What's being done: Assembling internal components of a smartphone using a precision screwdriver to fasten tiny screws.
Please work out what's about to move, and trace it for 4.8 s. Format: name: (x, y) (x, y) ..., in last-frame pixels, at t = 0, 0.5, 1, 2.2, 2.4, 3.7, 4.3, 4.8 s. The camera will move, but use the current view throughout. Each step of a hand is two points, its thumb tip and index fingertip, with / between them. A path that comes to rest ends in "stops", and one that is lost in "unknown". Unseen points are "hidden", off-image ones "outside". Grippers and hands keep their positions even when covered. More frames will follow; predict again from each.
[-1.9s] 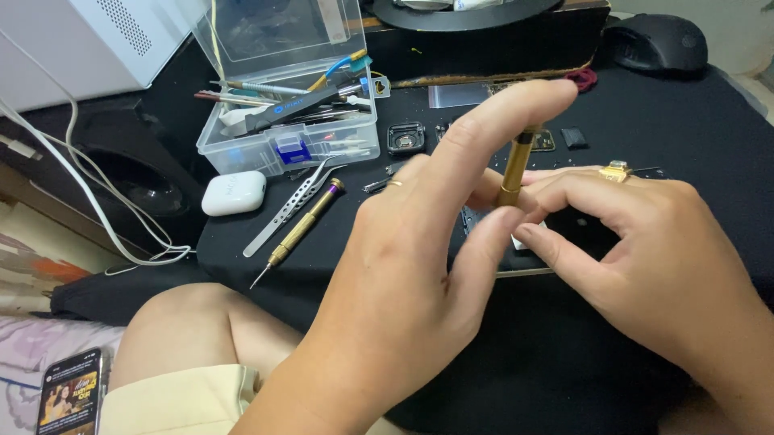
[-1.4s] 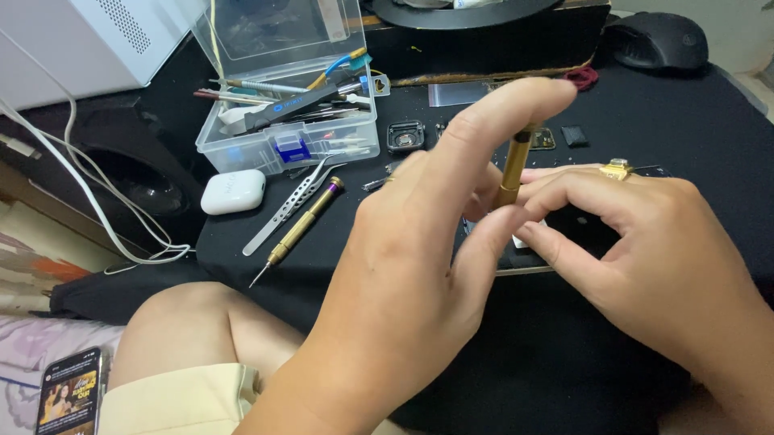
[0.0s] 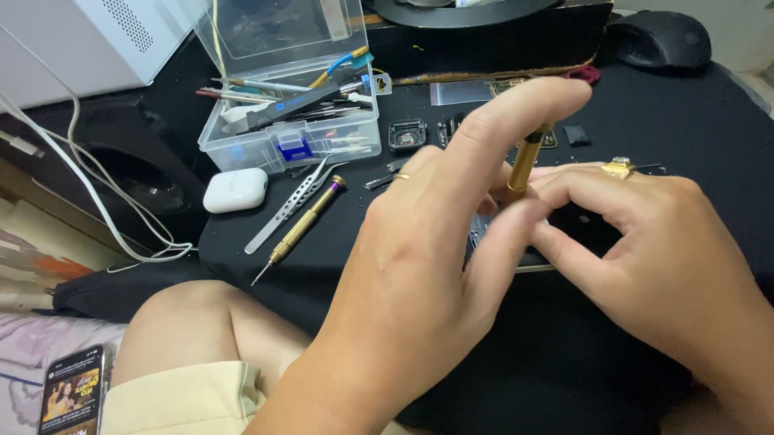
left hand: (532, 218)/(564, 98) (516, 210)/(551, 97) (543, 219)/(555, 100) (521, 218)/(568, 96) (526, 217)/(569, 102) (528, 213)/(565, 99) (535, 217)/(557, 94) (515, 213)/(567, 90)
right hand: (540, 238)/(539, 207) (534, 237)/(537, 220) (536, 238)/(540, 223) (536, 238)/(536, 218) (537, 234)/(537, 220) (532, 234)/(540, 223) (536, 236)/(544, 227) (533, 239)/(538, 224)

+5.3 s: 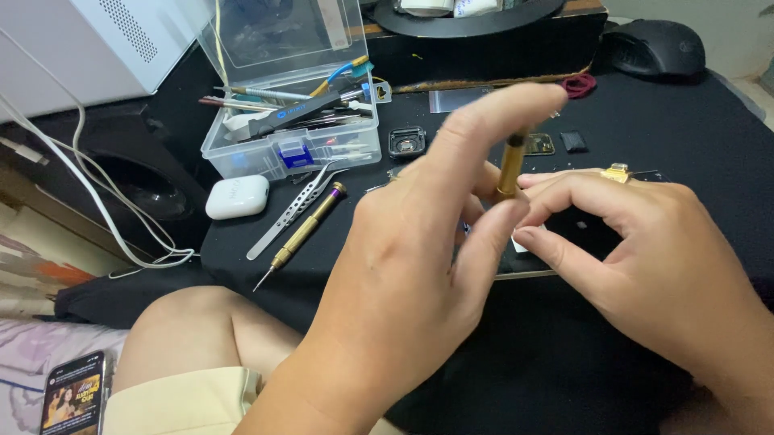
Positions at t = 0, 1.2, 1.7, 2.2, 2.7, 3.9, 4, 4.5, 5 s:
brass precision screwdriver with black band: (507, 187) (466, 158) (466, 159) (453, 175) (468, 189) (493, 202) (500, 198) (499, 202) (372, 125)
left hand: (504, 221)/(540, 97) (477, 171)/(420, 74) (481, 171)/(421, 76) (471, 192)/(430, 77) (480, 210)/(462, 104) (509, 228)/(523, 119) (488, 222)/(527, 109) (528, 239)/(536, 117) (388, 136)/(319, 53)
right hand: (529, 249)/(539, 231) (530, 250)/(536, 232) (529, 250)/(533, 224) (510, 299)/(511, 243) (509, 301)/(510, 247) (507, 274)/(506, 241) (516, 274)/(512, 237) (520, 271)/(513, 225) (518, 270)/(513, 243)

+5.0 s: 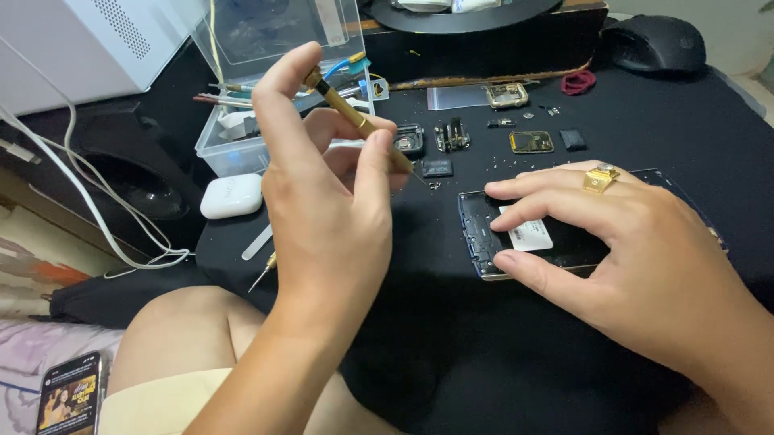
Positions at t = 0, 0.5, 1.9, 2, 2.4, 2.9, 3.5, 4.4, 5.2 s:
brass precision screwdriver with black band: (363, 123) (373, 130) (431, 153) (436, 155) (442, 157) (447, 157) (447, 158) (363, 161) (376, 134)
opened black smartphone: (585, 225) (585, 225) (585, 225) (585, 225) (585, 225) (585, 225) (585, 225) (628, 228) (558, 231)
left hand: (380, 135)/(308, 51) (389, 145)/(335, 69) (444, 165)/(380, 87) (448, 165)/(387, 90) (454, 170)/(395, 90) (459, 169)/(402, 94) (461, 169)/(402, 92) (363, 159)/(304, 117) (400, 135)/(315, 64)
right hand: (513, 269)/(508, 242) (511, 270)/(509, 241) (524, 233)/(526, 214) (527, 234)/(526, 215) (525, 234)/(533, 229) (528, 238)/(537, 232) (522, 247)/(535, 213) (548, 186)/(517, 156) (655, 197)/(643, 171)

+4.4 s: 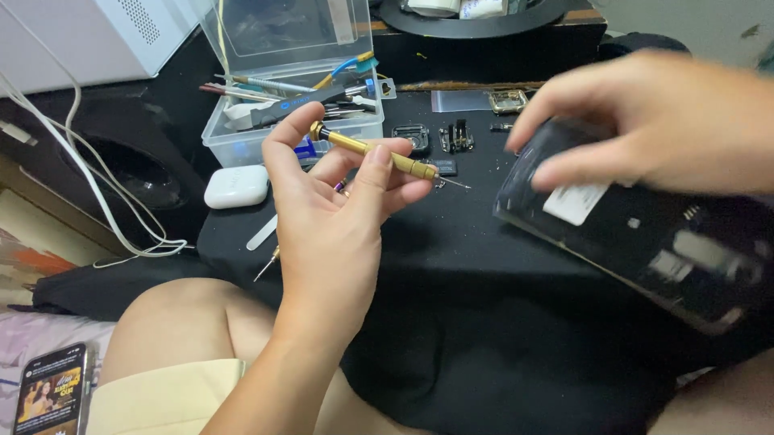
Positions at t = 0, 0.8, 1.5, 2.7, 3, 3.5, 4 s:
brass precision screwdriver with black band: (379, 153) (394, 126) (476, 121) (540, 119) (541, 116) (531, 120) (534, 121)
opened black smartphone: (631, 226) (561, 228) stops
left hand: (380, 151)/(319, 108) (417, 127)/(339, 53) (490, 131)/(454, 28) (537, 121)/(575, 25) (558, 113)/(581, 27) (511, 133)/(558, 25) (529, 139)/(568, 33)
right hand: (554, 184)/(524, 154) (657, 197)/(646, 172) (512, 295)/(532, 203) (505, 296)/(538, 212) stops

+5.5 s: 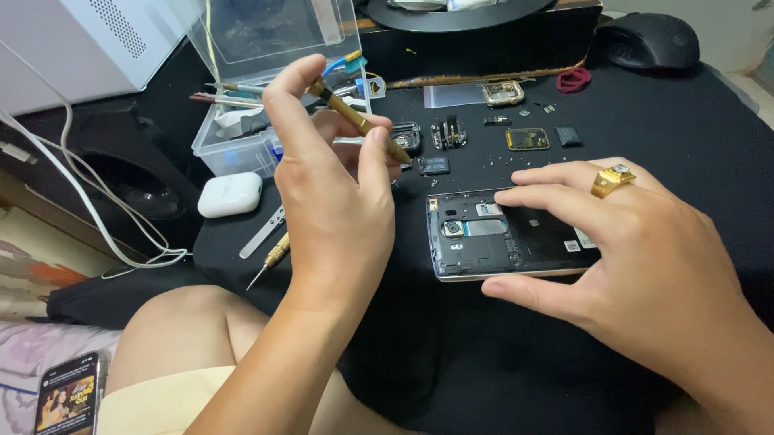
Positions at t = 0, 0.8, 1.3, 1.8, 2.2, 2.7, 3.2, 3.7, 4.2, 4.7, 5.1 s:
brass precision screwdriver with black band: (364, 126) (455, 152) (456, 152) (415, 124) (414, 120) (398, 118) (408, 126) (440, 123) stops
left hand: (378, 133)/(315, 59) (472, 156)/(405, 86) (472, 157)/(409, 87) (431, 128)/(370, 42) (433, 125)/(383, 32) (415, 122)/(367, 31) (424, 130)/(381, 40) (453, 134)/(447, 32) (427, 136)/(438, 34) (441, 134)/(443, 33) (447, 132)/(443, 31)
right hand: (496, 293)/(510, 202) (535, 228)/(547, 222) (536, 232)/(548, 229) (501, 256)/(517, 205) (495, 290)/(513, 208) stops

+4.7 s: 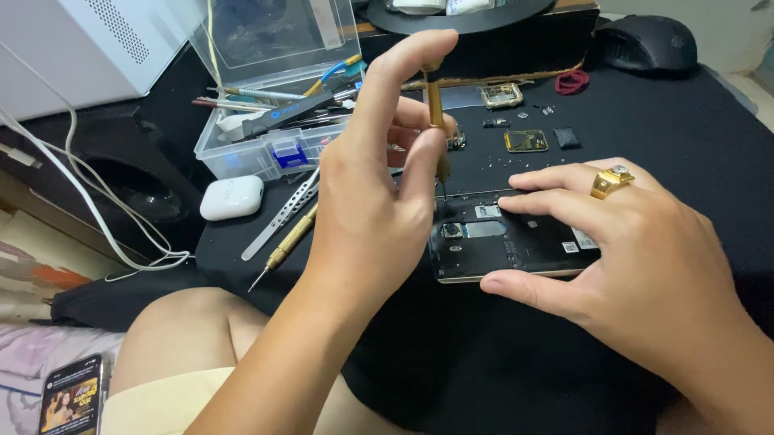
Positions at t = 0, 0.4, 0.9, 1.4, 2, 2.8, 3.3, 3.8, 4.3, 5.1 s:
brass precision screwdriver with black band: (437, 124) (434, 125) (433, 124) (396, 120) (376, 123) (370, 118) (343, 114) (380, 129) (360, 151) (362, 162)
left hand: (438, 137)/(439, 37) (445, 134)/(439, 36) (432, 148)/(430, 36) (406, 131)/(357, 37) (386, 133)/(334, 51) (380, 122)/(323, 47) (355, 120)/(289, 49) (389, 130)/(342, 58) (368, 149)/(304, 101) (371, 157)/(313, 115)

